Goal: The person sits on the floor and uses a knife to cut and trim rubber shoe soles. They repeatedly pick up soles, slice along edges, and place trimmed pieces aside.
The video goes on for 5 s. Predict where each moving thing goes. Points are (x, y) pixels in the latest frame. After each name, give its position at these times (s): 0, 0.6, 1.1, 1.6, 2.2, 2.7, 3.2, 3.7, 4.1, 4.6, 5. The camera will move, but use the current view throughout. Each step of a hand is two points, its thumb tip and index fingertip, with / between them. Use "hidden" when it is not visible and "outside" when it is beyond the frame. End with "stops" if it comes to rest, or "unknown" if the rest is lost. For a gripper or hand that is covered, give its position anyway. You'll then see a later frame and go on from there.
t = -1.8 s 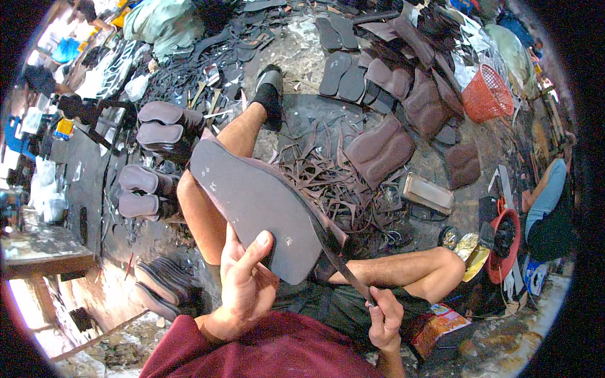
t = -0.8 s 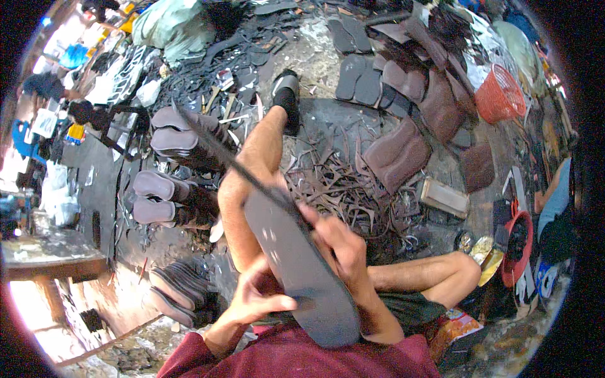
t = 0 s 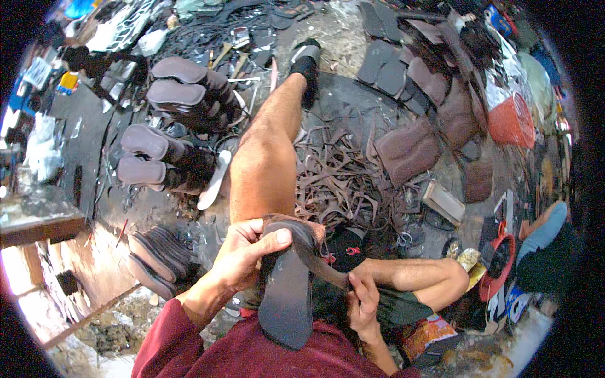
long knife: (320, 267) (290, 239) (386, 229) (382, 255) (319, 207) (405, 141) (489, 149) (429, 154) (417, 161) (434, 159) (438, 178)
gray and brown rubber sole: (286, 282) (297, 275) (337, 285) (372, 191) (333, 208) (320, 193) (398, 185) (139, 266) (149, 262) stops
gray and brown rubber sole: (414, 160) (414, 160) (414, 160) (414, 160) (414, 160) (414, 160) (414, 160) (414, 160) (414, 160) (419, 158) (382, 154)
left hand: (284, 236)/(295, 230) (300, 253)/(305, 238) (296, 247)/(324, 243) (360, 191)/(361, 185) (333, 251)/(321, 230) (331, 266)/(323, 219) (355, 286)/(285, 206) (166, 260)/(150, 264) (169, 251)/(152, 253) (239, 217)/(225, 200) (393, 196)/(376, 174)
right hand: (347, 291)/(347, 275) (357, 263)/(351, 236) (414, 246)/(391, 226) (393, 295)/(401, 275) (355, 255)/(357, 237) (385, 197)/(389, 167) (434, 168)/(445, 145) (418, 155)/(417, 156) (394, 152)/(419, 166) (402, 160)/(416, 166) (378, 213)/(393, 219)

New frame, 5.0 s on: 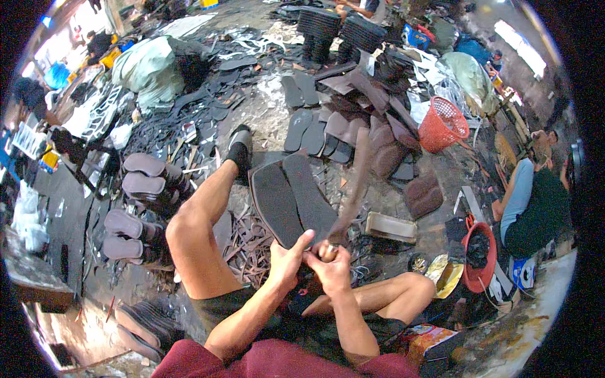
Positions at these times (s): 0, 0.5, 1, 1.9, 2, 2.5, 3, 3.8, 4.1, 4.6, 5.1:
long knife: (350, 208) (349, 262) (305, 295) (239, 199) (233, 190) (248, 167) (386, 199) (295, 255) (297, 214) (303, 263) (268, 276)
gray and brown rubber sole: (276, 204) (208, 225) (215, 236) (218, 230) (218, 232) (222, 243) (138, 206) (217, 201) (220, 208) (232, 216) (238, 257)
gray and brown rubber sole: (310, 194) (263, 202) (269, 213) (281, 222) (284, 226) (316, 243) stops
left hand: (309, 235)/(298, 223) (228, 225)/(225, 217) (232, 235)/(226, 227) (242, 247)/(234, 236) (241, 250)/(233, 238) (247, 279)/(233, 257) (164, 201)/(161, 191) (234, 190)/(250, 187) (247, 200)/(257, 199) (251, 216)/(260, 215) (248, 278)/(249, 266)
right hand: (304, 252)/(320, 253) (342, 316)/(342, 297) (336, 327)/(331, 314) (262, 275)/(265, 253) (265, 267)/(270, 242) (247, 224)/(255, 195) (362, 254)/(369, 232) (307, 288)/(311, 271) (313, 267)/(317, 247) (327, 300)/(325, 283) (312, 304)/(305, 285)

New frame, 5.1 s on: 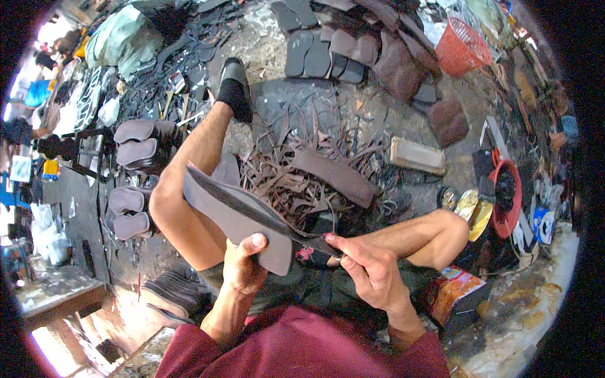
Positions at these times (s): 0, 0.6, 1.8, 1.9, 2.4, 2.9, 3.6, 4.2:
long knife: (284, 230) (212, 190) (250, 256) (297, 230) (316, 205) (374, 190) (384, 169) (428, 127)
gray and brown rubber sole: (236, 219) (247, 238) (277, 295) (289, 285) (242, 185) (204, 220) (129, 127) (130, 132)
left hand: (259, 236)/(261, 218) (278, 282)/(272, 241) (299, 278)/(305, 253) (284, 265)/(303, 247) (265, 194)/(266, 182) (229, 269)/(224, 230) (146, 119)/(131, 132) (271, 217)/(226, 186)
right hand: (339, 259)/(329, 236) (260, 215)/(248, 195) (333, 240)/(300, 222) (346, 236)/(318, 216) (354, 260)/(357, 230) (367, 218)/(367, 193) (367, 199)/(382, 175) (380, 175)/(392, 167)

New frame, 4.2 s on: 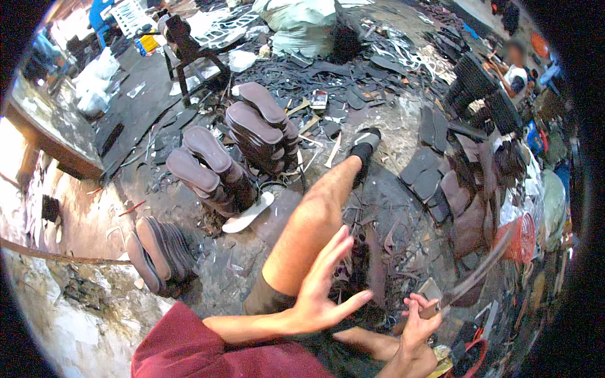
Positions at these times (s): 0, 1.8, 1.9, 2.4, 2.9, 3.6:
long knife: (463, 285) (332, 232) (327, 239) (318, 293) (294, 268) (396, 279)
gray and brown rubber sole: (376, 265) (315, 299) (314, 302) (286, 312) (281, 326) (375, 242)
left hand: (362, 290)/(347, 246) (327, 267)/(327, 248) (322, 260)/(325, 243) (322, 278)/(324, 269) (335, 306)/(330, 293) (405, 273)/(395, 257)
right hand: (413, 297)/(423, 296) (346, 286)/(352, 267) (342, 296)/(348, 277) (341, 328)/(345, 313) (356, 292)/(344, 273) (382, 335)/(396, 317)

